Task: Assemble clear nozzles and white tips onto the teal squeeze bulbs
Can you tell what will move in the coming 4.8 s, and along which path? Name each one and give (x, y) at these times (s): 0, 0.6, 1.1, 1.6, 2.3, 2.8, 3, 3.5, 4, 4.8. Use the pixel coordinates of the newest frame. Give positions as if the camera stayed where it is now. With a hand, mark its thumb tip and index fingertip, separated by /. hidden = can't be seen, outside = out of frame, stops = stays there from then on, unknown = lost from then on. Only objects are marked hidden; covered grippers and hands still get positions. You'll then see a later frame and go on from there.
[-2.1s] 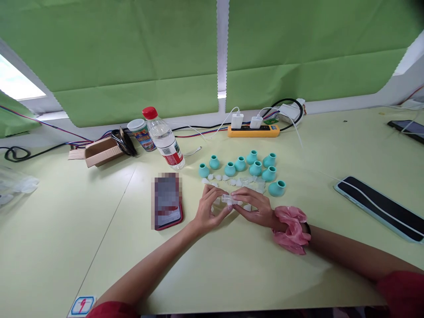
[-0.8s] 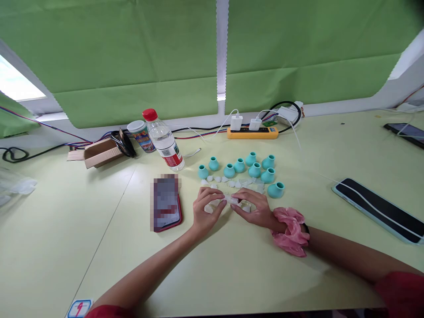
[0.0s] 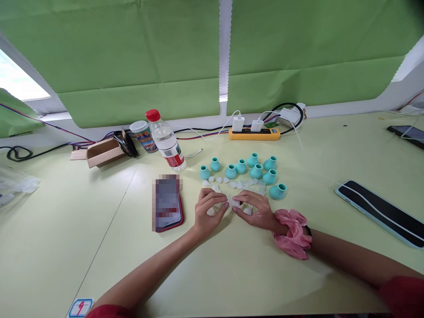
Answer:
left hand: (228, 204)/(230, 204) (228, 205)/(230, 205) (228, 205)/(232, 203) (227, 208)/(233, 202) (229, 207)/(232, 200) (229, 207)/(231, 198) (230, 207)/(232, 198) (232, 208)/(232, 199) stops

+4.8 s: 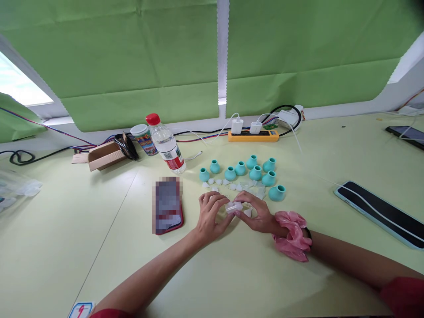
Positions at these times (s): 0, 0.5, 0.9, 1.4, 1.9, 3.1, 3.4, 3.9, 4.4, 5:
teal squeeze bulb: (277, 193) (277, 193) (277, 193) (277, 193) (277, 193) (277, 192) (277, 195) (268, 203) (284, 214) (275, 210)
clear plastic nozzle: (233, 208) (232, 205) (231, 207) (230, 206) (228, 206) (225, 206) (226, 209) (232, 210) (243, 208) (239, 206)
left hand: (233, 212)/(231, 204) (230, 211)/(233, 202) (232, 212)/(232, 204) (234, 211)/(231, 204) (233, 211)/(230, 205) (229, 209)/(228, 205) (232, 213)/(230, 208) (237, 224)/(238, 206) (246, 220)/(244, 201) (245, 217)/(249, 199)
right hand: (237, 213)/(234, 203) (237, 212)/(235, 209) (237, 212)/(234, 205) (236, 211)/(232, 202) (236, 213)/(232, 207) (273, 192)/(277, 179) (271, 200)/(272, 190) (258, 208)/(251, 200) (264, 210)/(267, 210) (255, 204)/(258, 206)

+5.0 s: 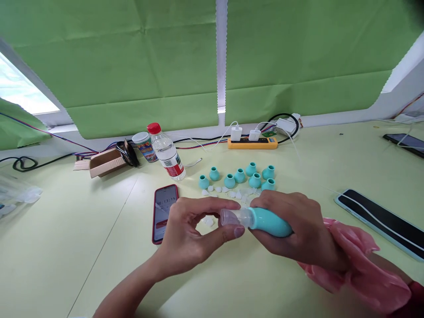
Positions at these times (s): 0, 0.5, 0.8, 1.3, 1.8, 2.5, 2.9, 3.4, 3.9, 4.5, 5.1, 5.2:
teal squeeze bulb: (270, 223) (259, 221) (258, 208) (265, 190) (263, 190) (260, 190) (265, 200) (266, 207) (265, 209) (269, 214) (258, 208) (256, 207)
clear plastic nozzle: (235, 218) (230, 221) (232, 206) (241, 185) (240, 185) (238, 185) (239, 196) (241, 205) (240, 206) (242, 211) (233, 209) (233, 208)
white cone tip: hidden hidden hidden hidden hidden (224, 181) (224, 195) (226, 205) (225, 206) (228, 212) (217, 209) (216, 207)
left hand: (240, 229)/(244, 211) (240, 231)/(242, 216) (235, 225)/(233, 183) (207, 187)/(213, 187) (212, 181)/(214, 183) (218, 181)/(217, 180) (224, 205)/(226, 190) (223, 212)/(230, 201) (220, 212)/(232, 204) (222, 218)/(229, 212) (220, 217)/(225, 205) (221, 218)/(225, 200)
right hand: (251, 216)/(254, 218) (245, 227)/(247, 228) (241, 212)/(245, 213) (251, 193)/(257, 196) (250, 193)/(253, 195) (252, 192)/(250, 193) (254, 200)/(253, 201) (255, 207)/(255, 210) (254, 208)/(256, 211) (255, 212)/(259, 217) (241, 215)/(247, 217) (236, 216)/(244, 218)

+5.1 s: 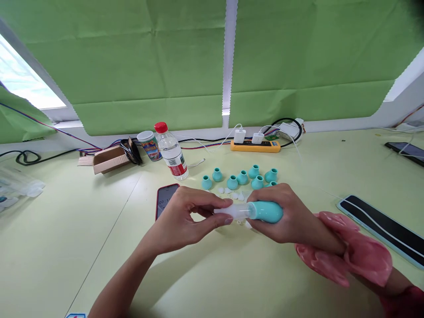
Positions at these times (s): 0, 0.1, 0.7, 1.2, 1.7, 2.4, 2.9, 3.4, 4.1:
teal squeeze bulb: (266, 211) (263, 210) (247, 215) (192, 191) (189, 186) stops
clear plastic nozzle: (242, 211) (242, 210) (232, 213) (189, 181) (186, 178) stops
white cone tip: (227, 211) (227, 208) (222, 206) hidden hidden (187, 173) stops
clear plastic nozzle: hidden hidden hidden hidden hidden hidden (220, 200) (233, 198) (235, 200)
left hand: (231, 219)/(236, 207) (232, 219)/(236, 202) (232, 213)/(235, 208) (193, 170)/(185, 182) (187, 170)/(185, 179) (220, 195)/(216, 190) (221, 207)/(222, 197) (234, 211)/(238, 191) (235, 210)/(240, 193)
right hand: (249, 218)/(255, 220) (244, 218)/(252, 220) (236, 236)/(232, 225) (235, 203)/(233, 183) (232, 199)/(229, 187) (231, 206)/(229, 207) (234, 199)/(231, 200) (242, 201)/(243, 201) (244, 203)/(244, 204)

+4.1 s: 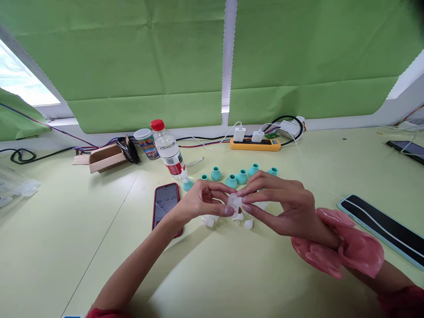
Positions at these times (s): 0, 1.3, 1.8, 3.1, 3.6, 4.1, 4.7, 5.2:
clear plastic nozzle: (234, 203) (235, 207) (234, 197) (245, 212) (244, 210) (241, 205) (256, 182) (255, 191)
small white valve cap: (240, 201) (243, 205) (241, 200) (251, 216) (250, 213) (240, 197) (257, 177) (247, 191)
left hand: (234, 214)/(240, 195) (237, 223)/(241, 197) (243, 221)/(238, 185) (251, 229)/(259, 197) (250, 230)/(255, 196) (247, 225)/(251, 190) (206, 181)/(207, 176) (205, 185)/(216, 179)
right hand: (244, 206)/(244, 208) (250, 213)/(242, 213) (253, 217)/(248, 207) (249, 226)/(240, 222) (254, 226)/(239, 216) (245, 210)/(236, 212) (255, 193)/(247, 184) (246, 208)/(252, 192)

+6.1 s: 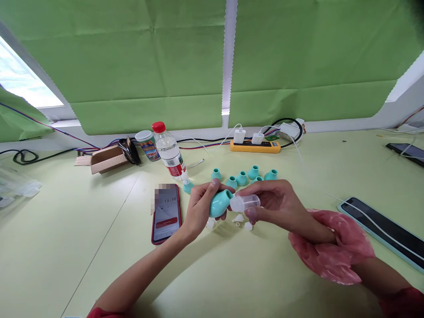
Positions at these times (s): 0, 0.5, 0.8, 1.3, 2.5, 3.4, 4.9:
teal squeeze bulb: (221, 203) (217, 213) (214, 211) (217, 210) (190, 196) (189, 203) (198, 208)
clear plastic nozzle: (248, 203) (245, 213) (238, 208) (234, 207) (214, 185) (217, 191) (225, 204)
white cone tip: hidden hidden hidden hidden hidden (218, 214) (241, 202)
left hand: (223, 181)/(232, 195) (235, 225)/(233, 212) (233, 217)/(230, 215) (226, 213)/(219, 216) (209, 194)/(209, 184) (211, 199)/(212, 189) (220, 214)/(223, 206)
right hand: (242, 216)/(235, 201) (244, 220)/(234, 206) (237, 217)/(227, 202) (233, 216)/(222, 203) (230, 211)/(227, 205) (221, 220)/(216, 214) (238, 214)/(235, 199)

